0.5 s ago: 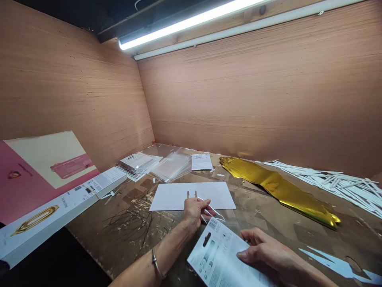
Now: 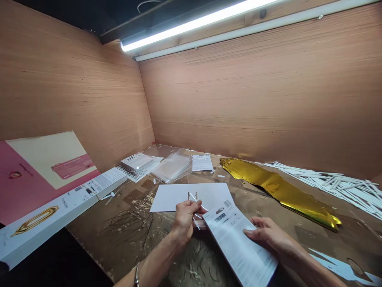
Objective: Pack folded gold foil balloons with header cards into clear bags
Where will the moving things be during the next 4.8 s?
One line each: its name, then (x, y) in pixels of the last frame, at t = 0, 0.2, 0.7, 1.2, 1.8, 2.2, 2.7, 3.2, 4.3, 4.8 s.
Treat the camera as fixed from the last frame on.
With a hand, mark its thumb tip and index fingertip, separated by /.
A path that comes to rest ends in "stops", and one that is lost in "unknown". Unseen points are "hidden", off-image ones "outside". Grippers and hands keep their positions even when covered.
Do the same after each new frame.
white printed header card with folded balloon: (239, 243) (244, 243) (231, 263) (229, 272) (239, 259) (238, 243) (268, 233) (265, 229) (255, 207) (254, 206)
clear plastic bag: (204, 218) (208, 223) (218, 234) (219, 244) (232, 244) (232, 229) (268, 226) (265, 229) (256, 213) (255, 211)
right hand: (243, 230)/(246, 232) (250, 231)/(254, 234) (253, 269)/(249, 259) (256, 277)/(249, 269) (245, 250)/(245, 249) (248, 231)/(247, 235) (294, 228)/(285, 218) (285, 231)/(270, 222) (268, 212)/(268, 215) outside

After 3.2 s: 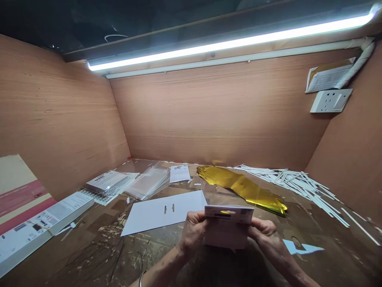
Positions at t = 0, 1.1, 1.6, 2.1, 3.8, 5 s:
white printed header card with folded balloon: (227, 226) (223, 209) (223, 208) (224, 207) (223, 208) (228, 219)
clear plastic bag: (227, 226) (224, 214) (225, 213) (225, 212) (227, 216) (229, 227)
left hand: (216, 217)/(223, 215) (218, 204)/(216, 207) unknown
right hand: (241, 224)/(233, 219) (233, 211)/(235, 214) (314, 193)/(320, 192) unknown

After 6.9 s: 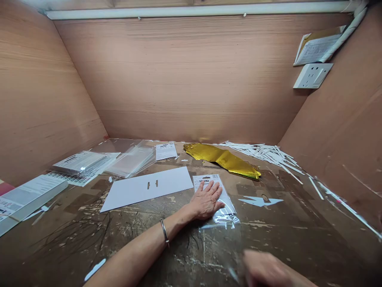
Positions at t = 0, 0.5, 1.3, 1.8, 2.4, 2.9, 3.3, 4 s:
white printed header card with folded balloon: (214, 198) (215, 198) (211, 197) (211, 188) (165, 144) (164, 147) stops
clear plastic bag: (215, 203) (216, 203) (211, 198) (211, 189) (165, 145) stops
left hand: (224, 205)/(223, 189) (220, 226)/(222, 206) (206, 211)/(210, 218) (205, 206)/(199, 189) (164, 146)/(160, 147) (161, 145)/(156, 144) (208, 159)/(211, 152) (214, 160)/(212, 160)
right hand: (252, 276)/(252, 282) (278, 238)/(261, 225) (232, 211)/(235, 217) (227, 202)/(229, 190) (243, 167)/(241, 163) (242, 171)/(239, 172) (250, 169)/(251, 165) unknown

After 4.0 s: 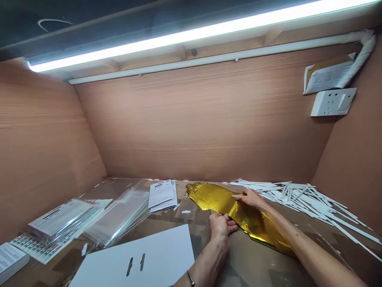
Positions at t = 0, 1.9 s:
left hand: (227, 214)/(224, 214) (215, 179)/(210, 178)

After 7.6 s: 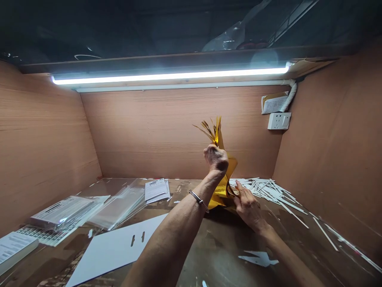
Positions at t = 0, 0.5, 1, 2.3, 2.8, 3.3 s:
stack of gold foil balloons: (222, 177) (222, 175) (222, 176) (223, 195) (224, 199) (217, 198)
right hand: (236, 195)/(235, 180) (236, 198)/(232, 181) (245, 195)/(236, 189) (261, 211)/(264, 206) unknown

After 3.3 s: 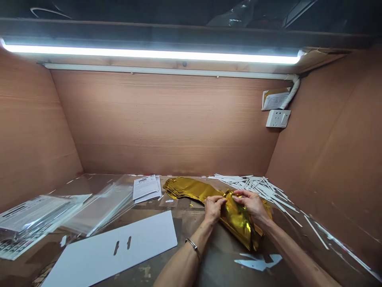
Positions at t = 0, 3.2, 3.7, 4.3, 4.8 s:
stack of gold foil balloons: (215, 199) (205, 194) stops
small bunch of gold foil balloons: (242, 217) (236, 227) stops
left hand: (228, 200)/(229, 201) (181, 231)/(177, 227) (189, 222)/(190, 219) outside outside

